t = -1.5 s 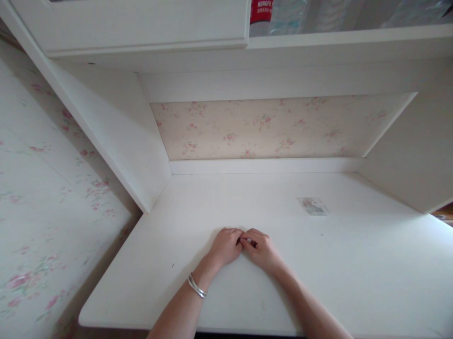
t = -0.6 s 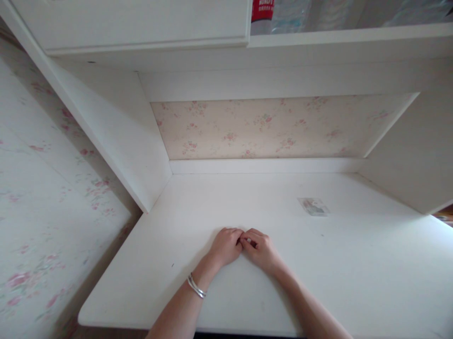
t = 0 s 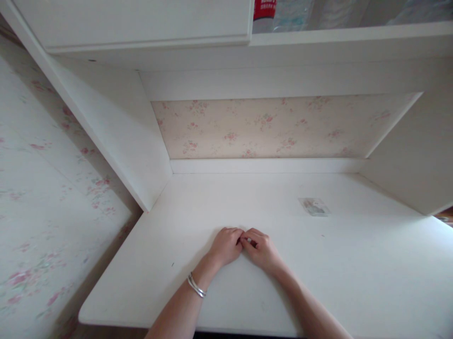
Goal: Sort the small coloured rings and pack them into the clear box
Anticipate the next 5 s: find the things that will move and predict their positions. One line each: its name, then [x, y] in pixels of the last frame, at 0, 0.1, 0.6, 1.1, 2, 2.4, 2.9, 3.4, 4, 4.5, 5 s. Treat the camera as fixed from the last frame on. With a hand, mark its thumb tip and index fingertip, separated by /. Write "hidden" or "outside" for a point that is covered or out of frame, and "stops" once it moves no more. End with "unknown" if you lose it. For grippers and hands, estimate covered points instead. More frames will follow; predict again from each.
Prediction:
small clear plastic box: [313, 206] [313, 206] [313, 206] [308, 204] [239, 218] stops
left hand: [240, 241]/[245, 241] [240, 241]/[245, 241] [245, 238]/[247, 241] [245, 237]/[247, 241] [241, 220]/[246, 215] [243, 222]/[245, 218] [243, 222]/[246, 217] [242, 222]/[244, 216] [243, 223]/[246, 219] [243, 223]/[246, 220] [236, 217]/[243, 220]
right hand: [244, 240]/[240, 242] [244, 240]/[240, 242] [272, 212]/[269, 208] [303, 209]/[311, 203] [244, 229]/[241, 216] [247, 227]/[241, 218] [250, 226]/[242, 218] [247, 229]/[242, 218] [247, 232]/[242, 218] [247, 232]/[243, 219] [256, 221]/[248, 215]

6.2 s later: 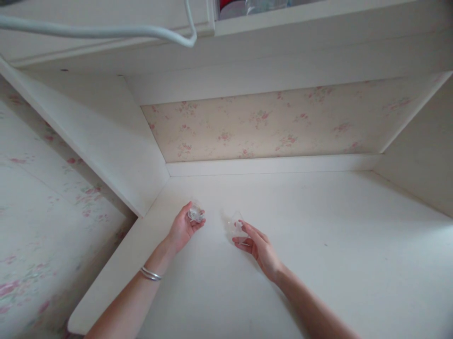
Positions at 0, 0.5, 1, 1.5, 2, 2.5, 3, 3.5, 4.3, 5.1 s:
small clear plastic box: [196, 214] [195, 203] [210, 212] [229, 223] [231, 226] [238, 242] [253, 228] [238, 223] [237, 248] [242, 229]
left hand: [194, 205]/[199, 208] [195, 198]/[188, 202] unknown
right hand: [248, 226]/[238, 222] [246, 230]/[235, 226] [246, 229]/[237, 223] [243, 232]/[241, 218] [234, 245]/[234, 225] [247, 226]/[241, 223] [261, 217]/[254, 219] [250, 225]/[244, 219] [246, 231]/[240, 236] [255, 224]/[252, 216]

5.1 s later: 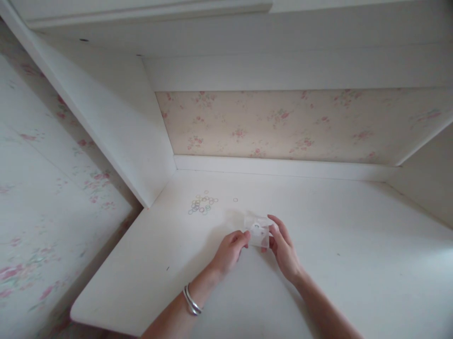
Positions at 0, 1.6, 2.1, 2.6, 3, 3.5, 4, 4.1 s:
small clear plastic box: [258, 231] [324, 216] [332, 218] stops
bunch of small coloured rings: [202, 204] [202, 204] [202, 204] [202, 204] [213, 202] [214, 206] [216, 206] [218, 206]
left hand: [248, 233]/[247, 247] [251, 243]/[253, 250] [233, 214]/[235, 215] [234, 196]/[233, 199] [214, 201]/[211, 197] [213, 203]/[217, 202] [217, 210]/[218, 200] [221, 211]/[221, 201]
right hand: [272, 227]/[266, 218] [315, 218]/[316, 219] [243, 236]/[240, 238] [245, 238]/[241, 244] [243, 240]/[239, 244] [242, 241]/[239, 246] stops

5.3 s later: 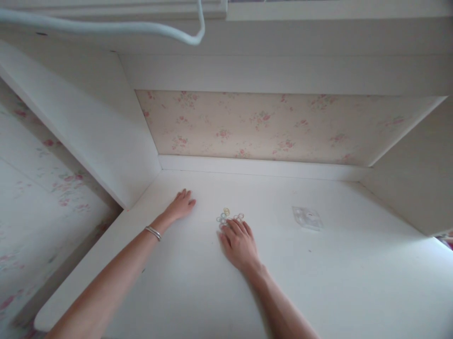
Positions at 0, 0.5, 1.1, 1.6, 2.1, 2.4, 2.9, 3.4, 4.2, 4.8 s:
bunch of small coloured rings: [229, 218] [229, 218] [233, 219] [236, 214] [239, 216] [239, 216] stops
left hand: [195, 201]/[192, 193] [217, 210]/[220, 200] [228, 214]/[230, 213] [234, 226]/[239, 222] [227, 222]/[232, 219] [227, 224]/[232, 217] [220, 219]/[227, 214] [218, 227]/[224, 222] [219, 229]/[225, 226] [219, 230]/[222, 230]
right hand: [224, 235]/[221, 227] [242, 223]/[239, 216] [241, 223]/[239, 217] [238, 225]/[236, 217] [241, 225]/[237, 223] [240, 227]/[237, 228] [239, 231]/[235, 233] [236, 231]/[233, 233] [237, 230]/[233, 225] [237, 231]/[232, 223]

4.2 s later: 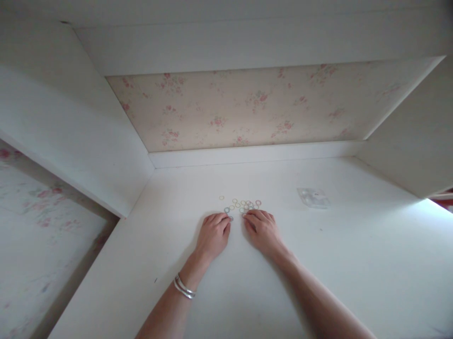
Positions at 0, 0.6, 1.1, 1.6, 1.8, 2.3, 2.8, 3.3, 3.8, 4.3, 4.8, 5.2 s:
small grey-blue ring: hidden hidden [232, 219] [234, 217] [234, 214] [234, 214] [234, 214] [230, 217] [230, 223] [230, 229] [230, 234] [229, 234]
left hand: [230, 224]/[236, 220] [230, 224]/[233, 224] [226, 223]/[233, 214] [230, 224]/[234, 221] [227, 222]/[232, 220] [224, 219]/[226, 214] [224, 220]/[226, 223] [223, 228]/[225, 230] [227, 233]/[228, 236] [218, 222]/[221, 223] [227, 216]/[230, 214] [227, 217]/[229, 219]
right hand: [248, 221]/[243, 217] [249, 222]/[242, 215] [248, 220]/[243, 213] [250, 220]/[246, 223] [249, 220]/[247, 224] [242, 225]/[238, 218] [250, 218]/[247, 215] [237, 222]/[232, 216] [240, 223]/[237, 223] [231, 236]/[228, 238] [232, 235]/[232, 239] [233, 233]/[232, 237]

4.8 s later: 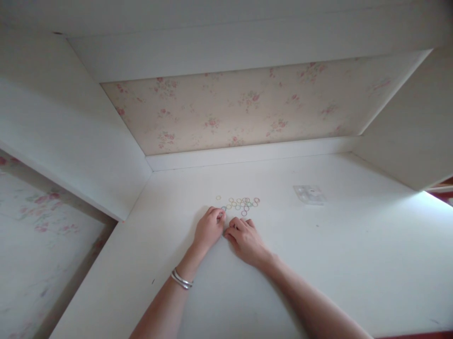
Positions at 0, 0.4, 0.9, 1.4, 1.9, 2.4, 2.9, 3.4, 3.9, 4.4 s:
small purple ring: [244, 213] [244, 213] [244, 213] [244, 213] [244, 213] [244, 213] [244, 213] [243, 215] [231, 228] [227, 232]
left hand: [223, 216]/[226, 213] [223, 217]/[225, 218] [218, 220]/[221, 222] [224, 235]/[227, 236] [225, 235]/[228, 237] [224, 234]/[228, 236] [219, 226]/[221, 226] stops
right hand: [228, 234]/[228, 238] [229, 233]/[228, 237] [232, 226]/[230, 230] [234, 227]/[225, 217] [234, 227]/[232, 229] [234, 227]/[231, 230] [230, 235]/[226, 238] [245, 219]/[243, 217] [235, 227]/[232, 229] [232, 231]/[228, 233]

